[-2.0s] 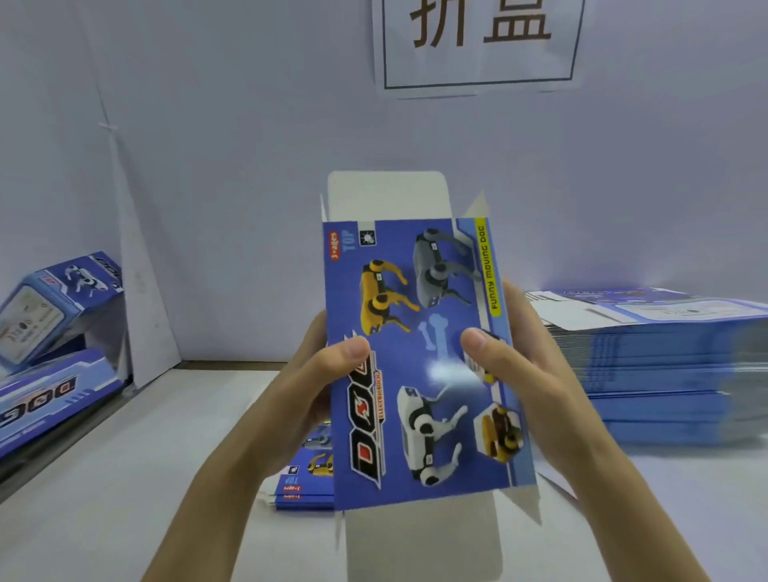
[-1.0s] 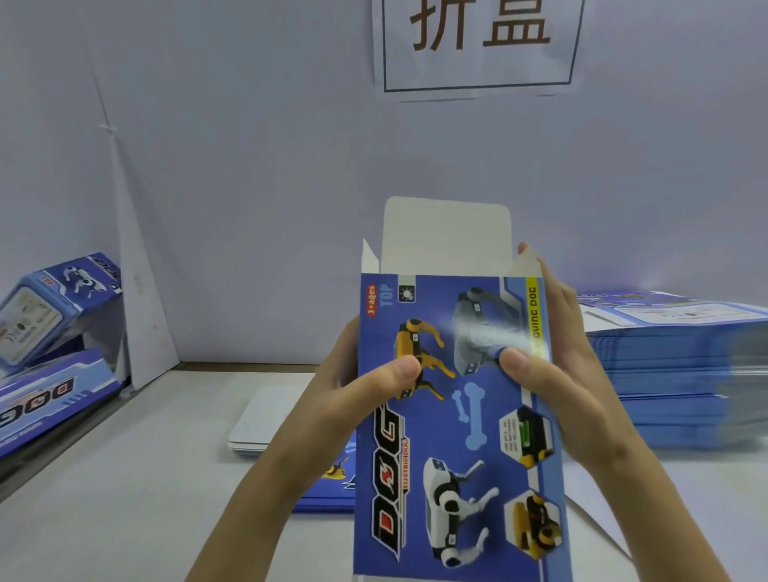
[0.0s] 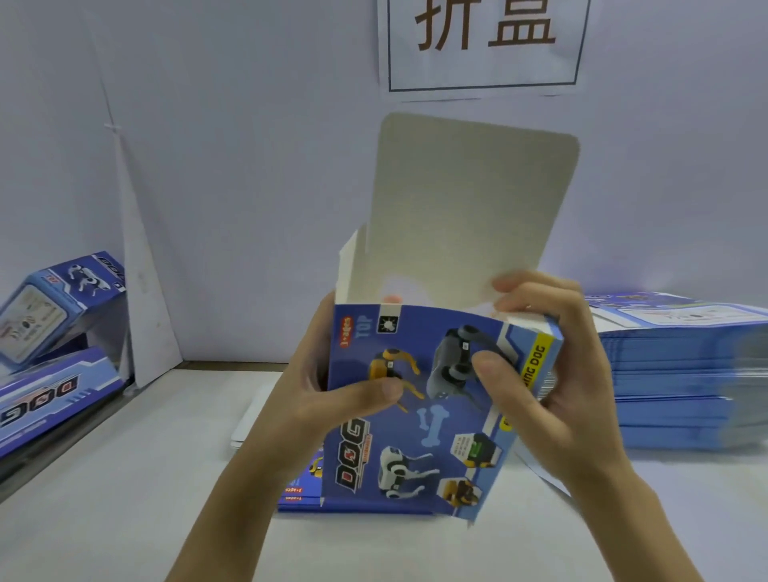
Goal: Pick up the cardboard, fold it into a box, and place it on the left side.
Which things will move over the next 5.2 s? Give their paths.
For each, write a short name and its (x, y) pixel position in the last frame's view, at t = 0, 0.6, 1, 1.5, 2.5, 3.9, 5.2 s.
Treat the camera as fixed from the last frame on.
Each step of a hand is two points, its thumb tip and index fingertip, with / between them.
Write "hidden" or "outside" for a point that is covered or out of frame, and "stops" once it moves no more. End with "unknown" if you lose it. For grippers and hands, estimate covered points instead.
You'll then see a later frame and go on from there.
blue robot dog toy box: (434, 384) (425, 336) (419, 339) (423, 317) (409, 339) (430, 347) (429, 341)
left hand: (396, 394)/(387, 315) (399, 368)/(391, 336) (404, 386)/(395, 355) (415, 385)/(355, 269) (371, 342)/(376, 291) (375, 339)/(365, 267) (403, 326)/(358, 272)
right hand: (480, 347)/(493, 312) (443, 347)/(487, 335) (457, 345)/(484, 310) (466, 333)/(447, 312) (459, 344)/(446, 355) (473, 329)/(485, 308) (500, 328)/(471, 327)

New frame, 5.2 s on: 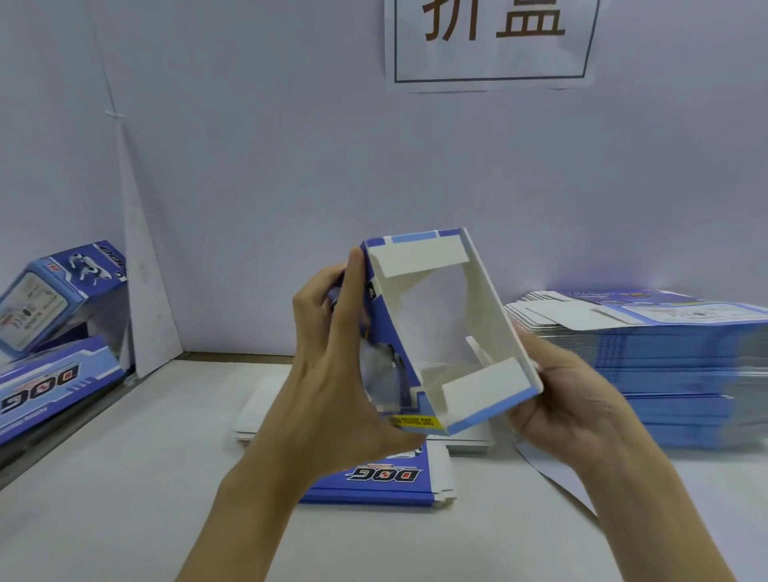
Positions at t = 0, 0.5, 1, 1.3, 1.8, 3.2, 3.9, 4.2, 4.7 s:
blue robot dog toy box: (432, 334) (419, 331) (412, 330) (387, 346) (385, 345) (392, 351) (386, 346) (392, 351) (374, 349)
left hand: (407, 318)/(362, 264) (432, 430)/(361, 243) (421, 425)/(364, 254) (413, 426)/(379, 266) (416, 429)/(381, 267) (448, 427)/(401, 274) (440, 424)/(395, 269) (455, 416)/(403, 270) (458, 399)/(398, 268)
right hand: (505, 321)/(475, 321) (512, 356)/(455, 337) (500, 325)/(494, 327) (518, 313)/(541, 276) (524, 306)/(548, 263) (517, 299)/(492, 302) (525, 289)/(499, 284) (517, 297)/(506, 266) (456, 319)/(444, 271)

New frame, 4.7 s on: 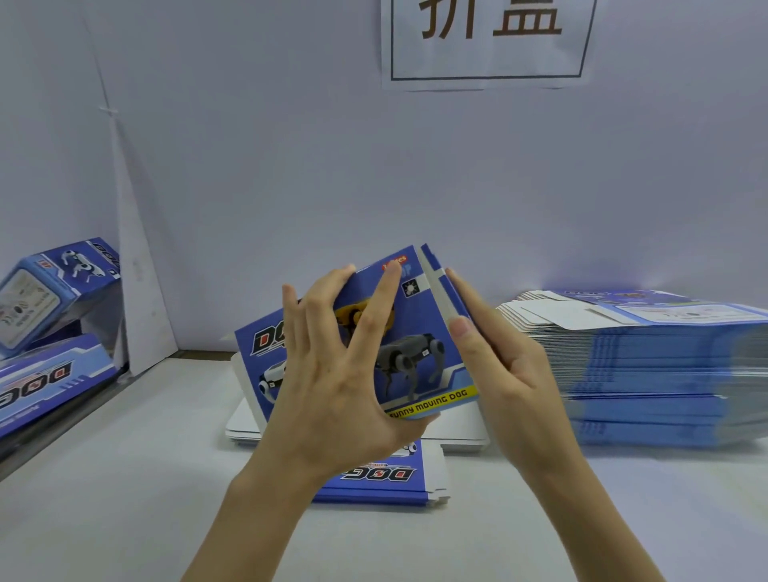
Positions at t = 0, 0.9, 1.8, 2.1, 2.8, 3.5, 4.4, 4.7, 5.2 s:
blue robot dog toy box: (366, 348) (363, 342) (362, 362) (369, 355) (368, 313) (415, 428) (388, 410) (401, 410) (393, 411)
left hand: (450, 398)/(391, 266) (434, 382)/(365, 251) (436, 414)/(395, 279) (443, 417)/(399, 278) (368, 328)/(356, 318) (363, 321)/(376, 333) (334, 317)/(354, 313) (365, 325)/(376, 329) (320, 321)/(330, 331)
right hand: (449, 318)/(437, 269) (412, 360)/(423, 277) (416, 391)/(414, 294) (418, 384)/(415, 296) (423, 391)/(432, 328) (473, 337)/(467, 383) (463, 350)/(464, 340) (460, 344)/(471, 334) (459, 351)/(465, 339)

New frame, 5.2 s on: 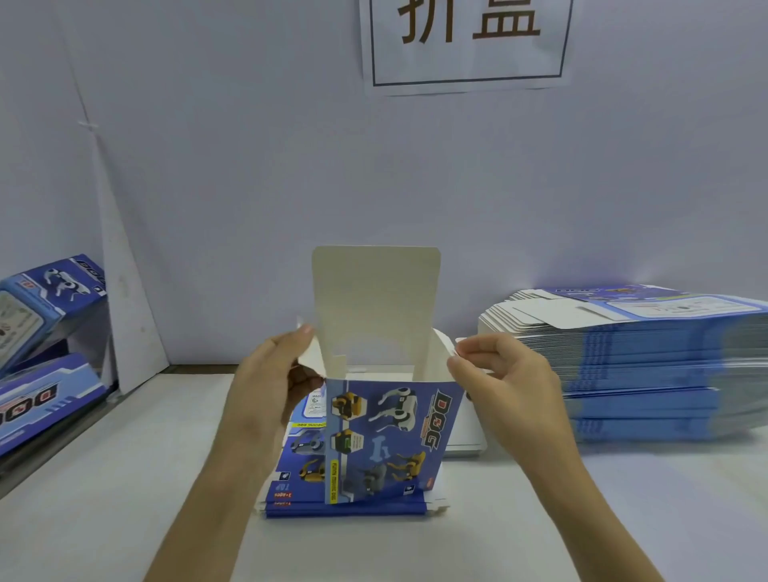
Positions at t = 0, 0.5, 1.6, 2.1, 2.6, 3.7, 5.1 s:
blue robot dog toy box: (386, 420) (382, 420) (392, 415) (404, 452) (431, 453) (384, 459) (404, 331)
left hand: (309, 332)/(321, 341) (319, 366)/(336, 367) (393, 407)/(386, 373) (384, 466)/(391, 359) (414, 466)/(400, 364) (385, 467)/(396, 355) (378, 356)/(399, 365)
right hand: (451, 356)/(457, 343) (448, 353)/(448, 353) (473, 348)/(468, 331) (501, 316)/(470, 321) (482, 347)/(464, 371) (528, 305)/(499, 315) (437, 363)/(448, 304)

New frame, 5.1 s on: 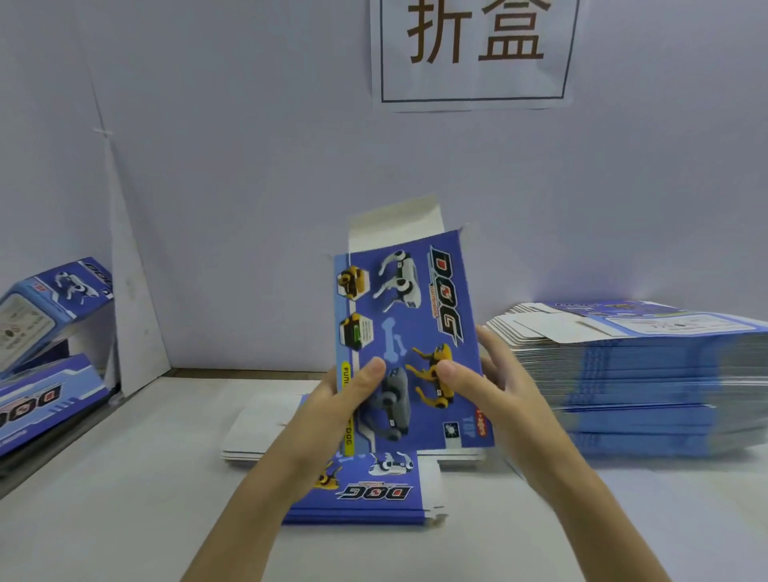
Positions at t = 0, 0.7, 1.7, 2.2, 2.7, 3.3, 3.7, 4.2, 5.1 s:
blue robot dog toy box: (408, 342) (374, 337) hidden hidden hidden hidden hidden hidden hidden
blue robot dog toy box: (366, 478) (366, 478) (353, 453) (349, 424) (348, 329) (401, 348) (402, 356) (415, 362) (420, 364)
left hand: (383, 366)/(402, 375) (322, 384)/(335, 350) (368, 513)/(370, 446) (341, 419)/(351, 422) (296, 339)/(298, 319) (355, 347)/(320, 295) (390, 373)/(353, 332) (375, 371)/(320, 311) (361, 362)/(321, 314)
right hand: (440, 374)/(451, 316) (407, 383)/(409, 343) (397, 441)/(399, 413) (428, 407)/(428, 381) (435, 377)/(448, 337) (462, 352)/(457, 332) (423, 352)/(434, 327) (458, 352)/(487, 316) (479, 347)/(484, 322)

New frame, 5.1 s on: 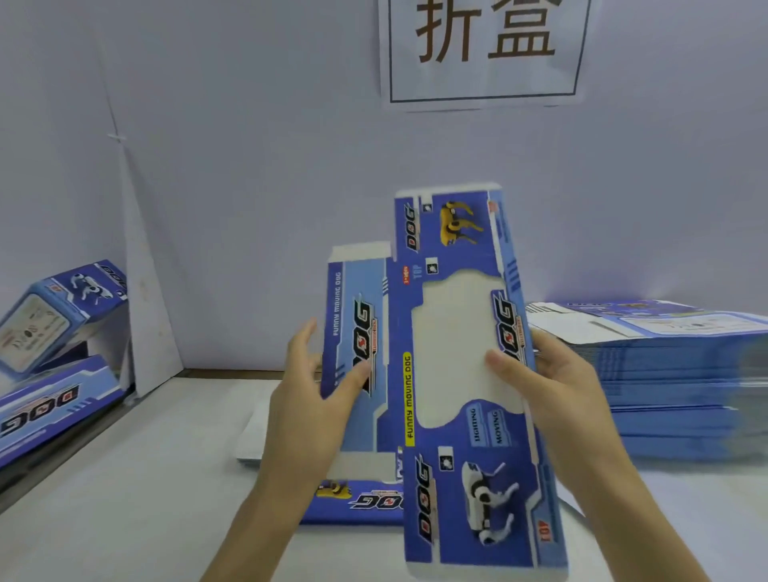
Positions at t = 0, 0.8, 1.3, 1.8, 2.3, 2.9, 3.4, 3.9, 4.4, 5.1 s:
blue robot dog toy box: (432, 366) (396, 331) (375, 326) (396, 316) (383, 331) (419, 374) (406, 373) (360, 332) (395, 286) (434, 394)
left hand: (372, 364)/(332, 315) (393, 374)/(294, 310) (396, 412)/(280, 318) (393, 415)/(299, 307) (381, 388)/(385, 366) (373, 382)/(379, 402) (351, 356)/(359, 373) (376, 359)/(379, 273) (339, 332)/(340, 313) (406, 385)/(407, 407)
right hand: (492, 348)/(496, 323) (452, 390)/(471, 305) (474, 357)/(464, 318) (477, 350)/(474, 298) (426, 377)/(427, 337) (462, 373)/(468, 356) (465, 361)/(458, 345) (441, 368)/(442, 374) (483, 317)/(510, 281) (504, 364)/(523, 261)

